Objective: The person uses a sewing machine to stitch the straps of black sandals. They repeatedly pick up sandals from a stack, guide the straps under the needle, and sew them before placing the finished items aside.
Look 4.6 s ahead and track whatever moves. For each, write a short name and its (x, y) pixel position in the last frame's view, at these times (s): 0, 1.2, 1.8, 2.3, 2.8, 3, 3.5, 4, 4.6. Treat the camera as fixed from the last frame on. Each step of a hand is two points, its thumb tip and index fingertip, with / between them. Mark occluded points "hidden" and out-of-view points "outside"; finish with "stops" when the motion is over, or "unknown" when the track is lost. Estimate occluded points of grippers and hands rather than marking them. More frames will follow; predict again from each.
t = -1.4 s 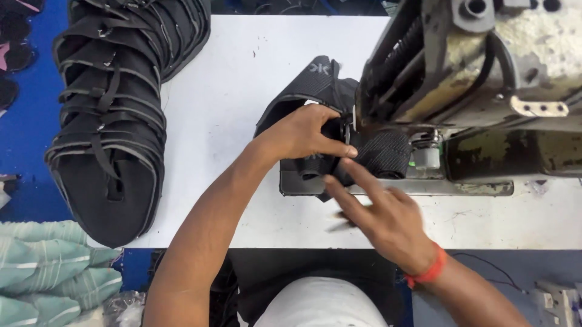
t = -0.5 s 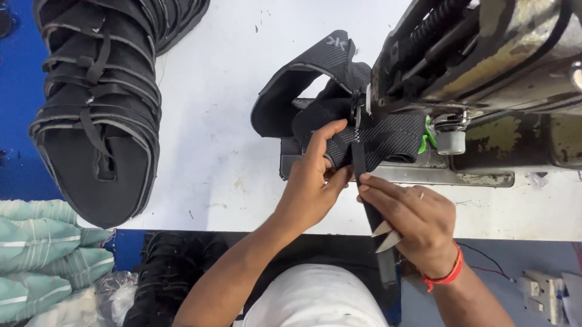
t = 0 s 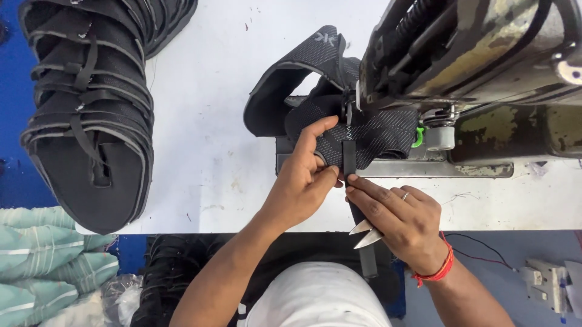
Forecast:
black shoe upper with strap: (286, 77) (286, 77) (286, 77) (286, 77) (286, 77) (285, 65) (275, 145) (277, 171) (277, 171)
black shoe upper with strap: (353, 134) (343, 134) (343, 148) (340, 152) (350, 151) (345, 140) (325, 120) (330, 119) (334, 137)
thread snips with green grip: (368, 233) (390, 151) (394, 139) hidden hidden hidden (377, 158) (377, 163) (379, 166)
left hand: (334, 168)/(332, 118) (346, 139)/(331, 104) (348, 134)/(341, 99) (334, 116)/(329, 95) (353, 102)/(337, 114) (341, 119)/(337, 108) (339, 125)/(338, 116) (341, 121)/(340, 112) (267, 73)/(249, 99)
right hand: (356, 201)/(351, 186) (371, 137)/(375, 119) (373, 126)/(379, 116) (393, 131)/(394, 131) (392, 130)/(404, 117) (416, 126)/(420, 119) (374, 153)/(367, 118) (372, 158)/(370, 118) (373, 164)/(371, 125)

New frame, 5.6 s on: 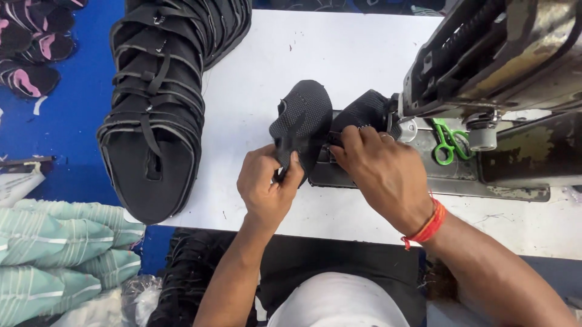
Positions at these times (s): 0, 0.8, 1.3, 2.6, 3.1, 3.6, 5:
black shoe upper with strap: (362, 116) (365, 137) (376, 152) (380, 106) (363, 127) (374, 180) (394, 159)
thread snips with green grip: (336, 141) (370, 211) (403, 180) hidden hidden hidden (429, 199)
left hand: (296, 154)/(284, 166) (343, 107)/(348, 121) (353, 166)/(358, 152) (387, 91)/(379, 59) (392, 101)/(428, 88) (401, 172)/(378, 158) (390, 150)/(378, 155)
right hand: (334, 152)/(360, 151) (362, 205)/(365, 183) (402, 182)/(396, 156) unknown

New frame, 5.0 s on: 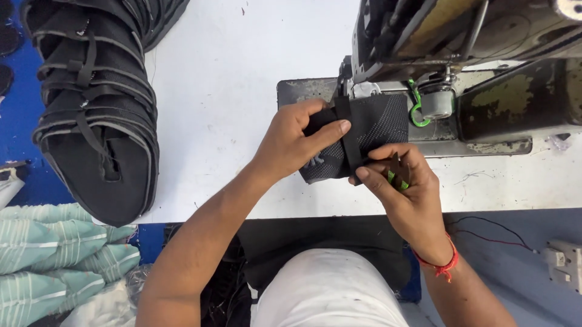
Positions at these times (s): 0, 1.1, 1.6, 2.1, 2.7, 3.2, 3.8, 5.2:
black shoe upper with strap: (355, 136) (342, 156) (341, 138) (337, 137) (343, 120) (333, 122) (339, 114) (335, 119)
thread snips with green grip: (393, 176) (398, 122) hidden hidden hidden (368, 169) (355, 183) (384, 118)
left hand: (346, 127)/(337, 133) (336, 136)/(335, 142) (339, 117)/(337, 122) (337, 122)/(331, 119) (339, 112)/(329, 100) (332, 155)/(319, 111) (336, 141)/(325, 111) (338, 108)/(322, 79)
right hand: (366, 173)/(370, 157) (358, 128)/(373, 112) (364, 107)/(362, 93) (359, 109)/(360, 96) (375, 94)/(373, 80) (353, 149)/(343, 135) (350, 163)/(344, 142) (369, 106)/(373, 94)

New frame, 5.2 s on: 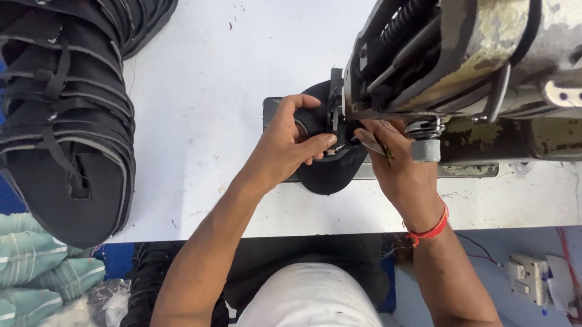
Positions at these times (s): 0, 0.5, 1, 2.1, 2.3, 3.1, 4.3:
black shoe upper with strap: (329, 145) (334, 145) (320, 126) (325, 127) (328, 134) (324, 128) (322, 75)
black shoe upper with strap: (68, 193) (68, 193) (68, 193) (68, 193) (68, 193) (68, 193) (41, 202)
thread snips with green grip: (377, 147) (372, 154) (367, 160) (371, 149) (403, 175) (365, 181) (415, 170)
left hand: (333, 136)/(317, 104) (329, 126)/(322, 116) (328, 131)/(318, 109) (306, 90)/(311, 94) (297, 132)/(304, 122) (313, 150)/(307, 153) (73, 133)/(98, 153)
right hand: (363, 135)/(368, 123) (382, 110)/(386, 95) (372, 159)/(359, 119) (369, 154)/(365, 115) (377, 160)/(388, 131) (346, 165)/(346, 140) (391, 157)/(393, 154)

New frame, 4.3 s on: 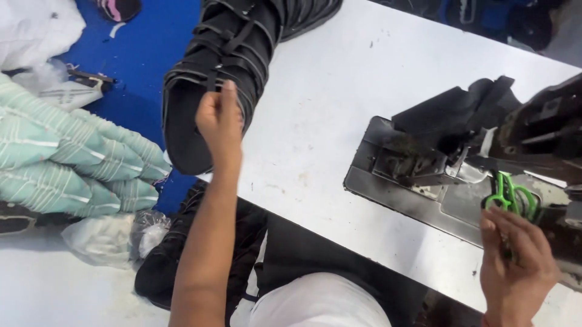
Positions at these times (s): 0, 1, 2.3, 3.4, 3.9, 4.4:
black shoe upper with strap: (193, 123) (132, 138) (427, 246) (465, 299) (461, 237) (462, 201)
thread snips with green grip: (506, 243) (457, 262) (474, 291) (547, 314) (516, 235) (488, 241)
left hand: (235, 85)/(239, 108) (200, 114)/(194, 127) (407, 244)/(403, 225) (441, 271)/(435, 255) (441, 245)/(422, 215) (443, 206)/(421, 187)
right hand: (483, 221)/(486, 218) (436, 243)/(438, 238) (429, 262)/(441, 245) (485, 319)/(514, 271) (467, 232)/(495, 219) (474, 195)/(487, 178)

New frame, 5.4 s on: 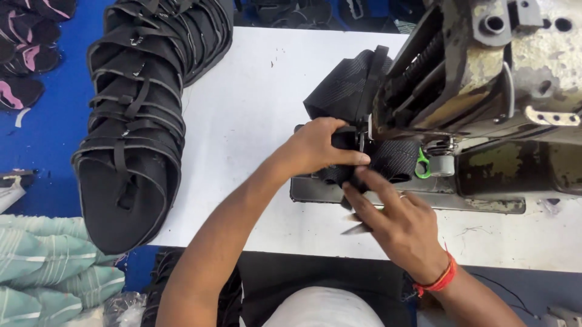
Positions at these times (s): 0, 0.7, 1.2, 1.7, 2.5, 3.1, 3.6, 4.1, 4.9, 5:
black shoe upper with strap: (368, 159) (362, 158) (358, 157) (357, 157) (350, 157) (355, 150) (354, 158) (358, 168) (344, 144) (342, 145)
thread snips with green grip: (359, 224) (376, 238) (389, 248) (379, 246) (402, 192) (406, 150) hidden hidden (387, 177) (388, 175)
left hand: (364, 161)/(347, 145) (364, 182)/(339, 139) (351, 191)/(353, 156) (346, 185)/(352, 156) (352, 179)/(344, 160) (359, 150)/(346, 127) (361, 149)/(349, 126) (357, 119)/(342, 127) (352, 146)/(353, 138) (353, 145)/(354, 138)
right hand: (367, 203)/(350, 184) (384, 193)/(391, 185) (370, 221)/(370, 211) (365, 223)/(365, 208) (378, 176)/(384, 157) (389, 144)/(391, 141) (394, 137)/(395, 131) (409, 148)/(403, 138) (387, 175)/(378, 142) (388, 176)/(379, 140)

